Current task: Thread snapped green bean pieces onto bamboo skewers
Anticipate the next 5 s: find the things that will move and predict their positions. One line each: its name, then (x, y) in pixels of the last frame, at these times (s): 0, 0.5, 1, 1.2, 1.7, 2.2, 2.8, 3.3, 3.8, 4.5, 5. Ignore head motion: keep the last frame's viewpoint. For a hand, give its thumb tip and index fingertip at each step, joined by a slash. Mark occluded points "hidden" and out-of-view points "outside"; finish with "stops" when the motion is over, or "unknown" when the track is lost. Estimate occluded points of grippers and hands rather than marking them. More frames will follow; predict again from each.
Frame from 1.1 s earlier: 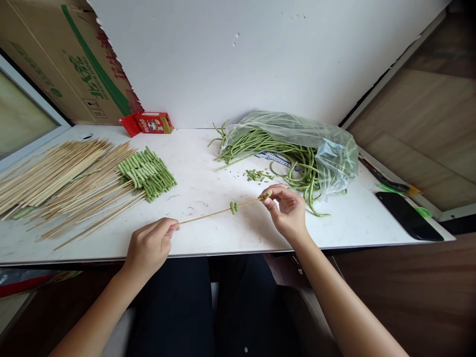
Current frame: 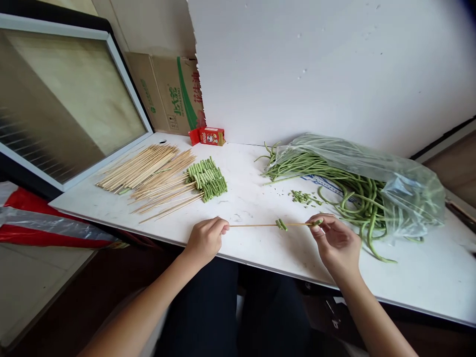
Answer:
short green bean piece: (315, 223) (316, 223) (314, 220) (313, 216) (310, 218) (315, 218) (317, 227) (313, 217) (312, 227) (304, 220) (302, 222)
left hand: (217, 227)/(228, 231) (218, 226)/(229, 231) (223, 225)/(229, 229) (223, 224)/(228, 227) (212, 230)/(225, 230) (225, 227)/(229, 227) (218, 229)/(227, 233) (226, 228)/(230, 229) stops
right hand: (310, 223)/(311, 224) (308, 224)/(311, 226) (309, 223)/(310, 223) (312, 221)/(311, 222) (308, 223)/(307, 221) (312, 222)/(312, 222) (310, 225)/(311, 226) (310, 223)/(309, 220) (307, 227)/(307, 227) (303, 225)/(302, 223) (302, 226)/(301, 225)

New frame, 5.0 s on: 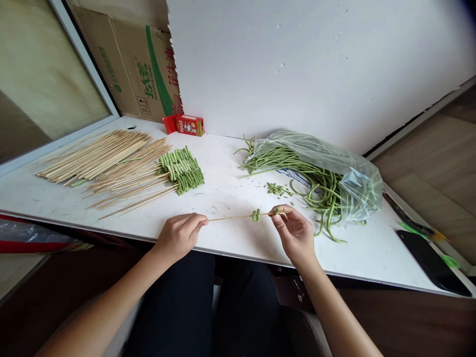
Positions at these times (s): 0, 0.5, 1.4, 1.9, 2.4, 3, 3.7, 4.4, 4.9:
bamboo skewer with a few bean pieces: (242, 216) (240, 217) (240, 216) (242, 217) (242, 219) (226, 205) (217, 206) stops
short green bean piece: (274, 211) (272, 211) (270, 209) (264, 213) (265, 213) (247, 201) (241, 199) stops
left hand: (199, 222)/(205, 224) (190, 222)/(203, 226) (199, 219)/(203, 223) (196, 221)/(203, 224) (196, 222)/(207, 226) (196, 210)/(200, 215) (195, 177)/(205, 173) stops
right hand: (273, 215)/(272, 213) (270, 216)/(269, 215) (269, 214)/(268, 219) (262, 218)/(263, 221) (264, 216)/(264, 225) (267, 209)/(263, 209) stops

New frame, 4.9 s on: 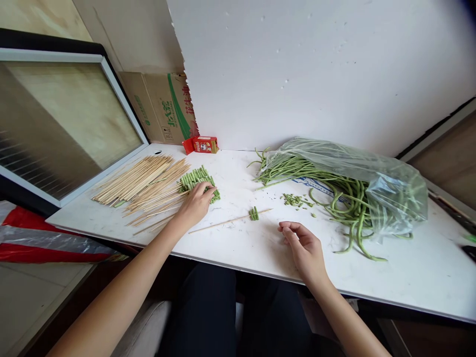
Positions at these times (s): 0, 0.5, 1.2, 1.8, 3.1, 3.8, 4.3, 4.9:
short green bean piece: (256, 213) (256, 213) (257, 214) (258, 216) (247, 206) stops
long green bean: hidden hidden hidden hidden hidden (247, 234) (232, 224) (236, 239)
left hand: (211, 195)/(219, 190) (212, 205)/(216, 196) (218, 222)/(222, 225) (217, 221)/(221, 227) (213, 218)/(215, 225) (235, 242)/(242, 223) (210, 223)/(223, 218) (243, 238)/(246, 223)
right hand: (283, 225)/(279, 226) (286, 226)/(282, 225) (305, 189)/(302, 185) (298, 175)/(291, 173) unknown

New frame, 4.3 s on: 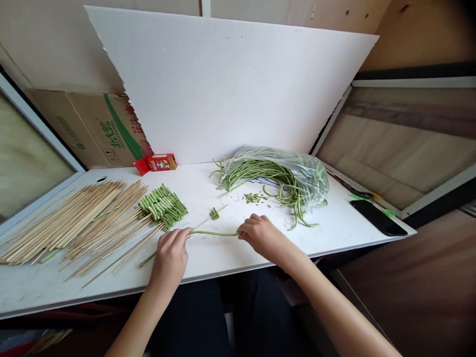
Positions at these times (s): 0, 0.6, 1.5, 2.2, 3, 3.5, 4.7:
long green bean: (205, 233) (210, 245) (185, 256) (184, 257) (180, 262) (182, 262) (190, 255)
green bean tip: hidden hidden hidden (249, 227) (263, 191) (265, 191) hidden
left hand: (182, 239)/(194, 230) (217, 242)/(217, 227) (232, 236)/(234, 241) (227, 232)/(231, 235) (228, 234)/(227, 223) (230, 237)/(230, 226) (233, 242)/(236, 249)
right hand: (239, 235)/(237, 235) (244, 229)/(243, 226) (237, 240)/(234, 240) (248, 228)/(249, 228) (271, 198)/(265, 199) (279, 202)/(272, 196) (238, 243)/(237, 246)

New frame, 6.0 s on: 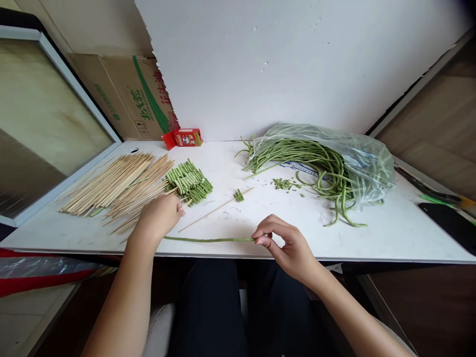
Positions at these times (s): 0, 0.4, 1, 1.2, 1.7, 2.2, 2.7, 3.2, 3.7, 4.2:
long green bean: (213, 240) (210, 246) (207, 238) (230, 234) (210, 237) (209, 231) (204, 230) (202, 231) stops
short green bean piece: hidden hidden hidden hidden hidden hidden hidden hidden (251, 222) (275, 201)
left hand: (183, 213)/(179, 217) (179, 205)/(174, 208) (185, 202)/(179, 197) (234, 214)/(228, 211) (257, 231)/(260, 243) (249, 221)/(259, 226) (245, 215)/(248, 208) (243, 218)/(247, 218) (241, 228)/(245, 236) (234, 214)/(244, 214)
right hand: (257, 238)/(253, 240) (259, 241)/(255, 242) (258, 236)/(251, 230) (258, 233)/(253, 232) (265, 227)/(265, 233) (271, 212)/(268, 212) (265, 210)/(260, 199) (252, 218)/(251, 215) (259, 226)/(249, 229) (270, 204)/(269, 203)

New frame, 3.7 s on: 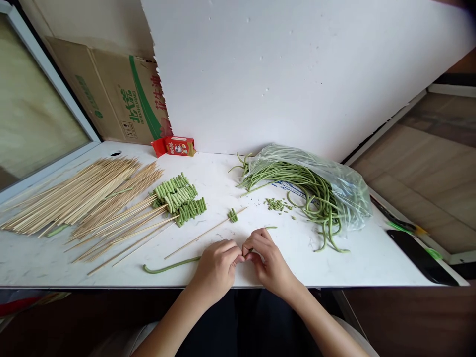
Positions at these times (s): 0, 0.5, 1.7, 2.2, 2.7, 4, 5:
long green bean: (193, 260) (190, 262) (198, 261) (203, 262) (202, 261) (198, 254) (200, 256)
short green bean piece: (250, 253) (272, 228) (273, 232) stops
left hand: (235, 255)/(240, 264) (230, 240)/(240, 240) (241, 255)/(244, 265) (245, 260)/(246, 272) (245, 257)/(245, 272) (235, 250)/(245, 260) (236, 249)/(242, 231)
right hand: (254, 253)/(245, 259) (266, 229)/(263, 226) (249, 252)/(248, 263) (250, 257)/(252, 268) (250, 253)/(249, 266) (253, 249)/(247, 257) (250, 251)/(247, 240)

